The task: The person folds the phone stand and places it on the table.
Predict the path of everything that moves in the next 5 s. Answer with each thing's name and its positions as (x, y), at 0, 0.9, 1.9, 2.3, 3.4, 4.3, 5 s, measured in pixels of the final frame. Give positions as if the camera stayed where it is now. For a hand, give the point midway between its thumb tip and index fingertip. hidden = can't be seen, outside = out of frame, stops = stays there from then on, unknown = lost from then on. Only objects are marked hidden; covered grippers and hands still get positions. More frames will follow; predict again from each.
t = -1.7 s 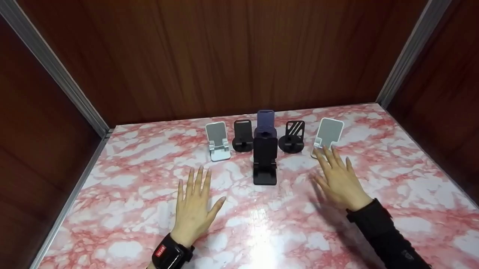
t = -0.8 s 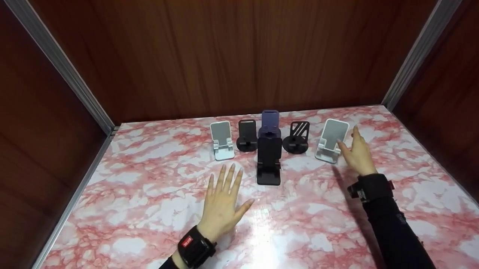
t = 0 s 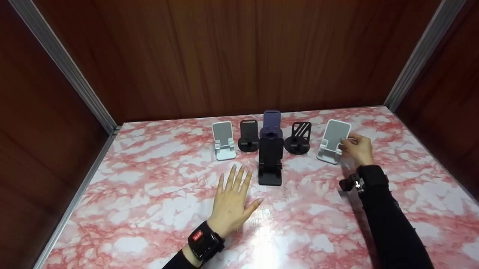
white folding phone stand: (334, 141) (338, 137) (304, 141) (292, 145) (273, 158) stops
left hand: (260, 182) (260, 178) (259, 167) (259, 159) (264, 166) (264, 169) (266, 170)
right hand: (345, 136) (350, 131) (317, 133) (304, 138) (284, 149) (277, 148) (278, 149)

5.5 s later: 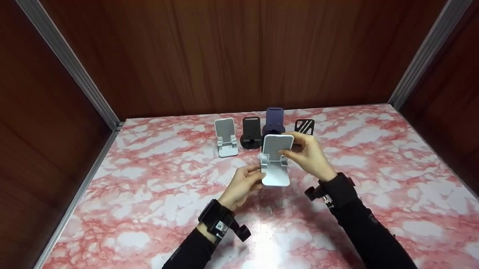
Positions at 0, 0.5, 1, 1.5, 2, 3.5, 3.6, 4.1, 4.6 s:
white folding phone stand: (276, 160) (274, 162) (273, 163) (272, 163) (271, 162) (260, 159) stops
left hand: (269, 167) (268, 168) (266, 168) (265, 166) (263, 164) (258, 160) (257, 161) stops
right hand: (282, 143) (280, 143) (280, 145) (279, 148) (277, 151) (278, 146) (278, 149) (276, 156) (276, 158)

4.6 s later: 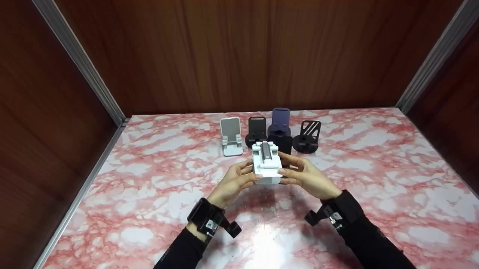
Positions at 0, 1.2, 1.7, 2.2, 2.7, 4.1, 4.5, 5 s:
white folding phone stand: (266, 162) (268, 161) (274, 157) (293, 153) (312, 157) (346, 167) stops
left hand: (264, 165) (264, 167) (265, 161) (252, 159) (241, 159) unknown
right hand: (281, 159) (282, 162) (290, 160) (306, 155) (326, 161) (359, 166) (358, 169) (357, 170)

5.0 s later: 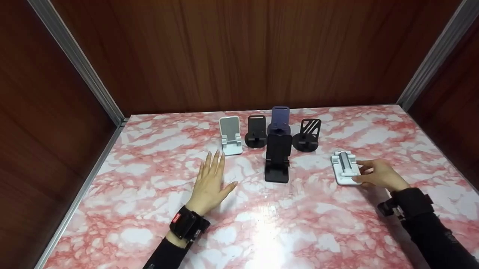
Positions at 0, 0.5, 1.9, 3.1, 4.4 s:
right hand: (358, 169) (359, 164) (327, 131) (318, 136) (321, 132)

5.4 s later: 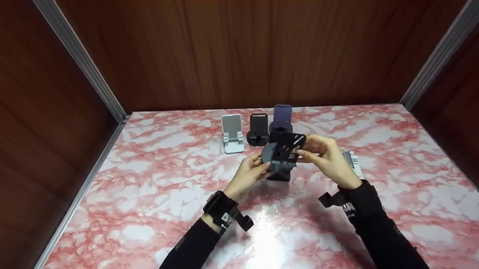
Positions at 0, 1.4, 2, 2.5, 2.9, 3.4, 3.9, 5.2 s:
black slotted phone stand with round base: (283, 152) (277, 152) (278, 155) stops
right hand: (301, 149) (297, 152) (296, 154) (294, 158) (293, 160) (294, 162) (295, 157) (292, 150)

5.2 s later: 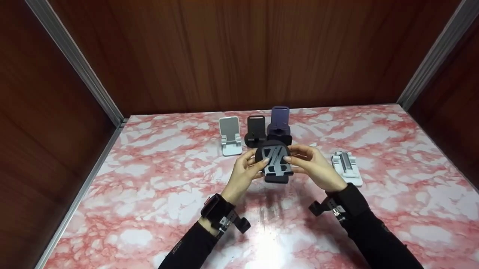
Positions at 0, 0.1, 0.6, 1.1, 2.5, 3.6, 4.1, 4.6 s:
black slotted phone stand with round base: (275, 160) (274, 161) (273, 162) (273, 163) (273, 166) (276, 165) (282, 163) (301, 161)
left hand: (271, 154) (271, 154) (270, 155) (270, 156) (270, 160) (269, 156) (259, 150) (253, 159)
right hand: (289, 152) (288, 152) (287, 156) (287, 158) (285, 160) (288, 159) (295, 157) (313, 152)

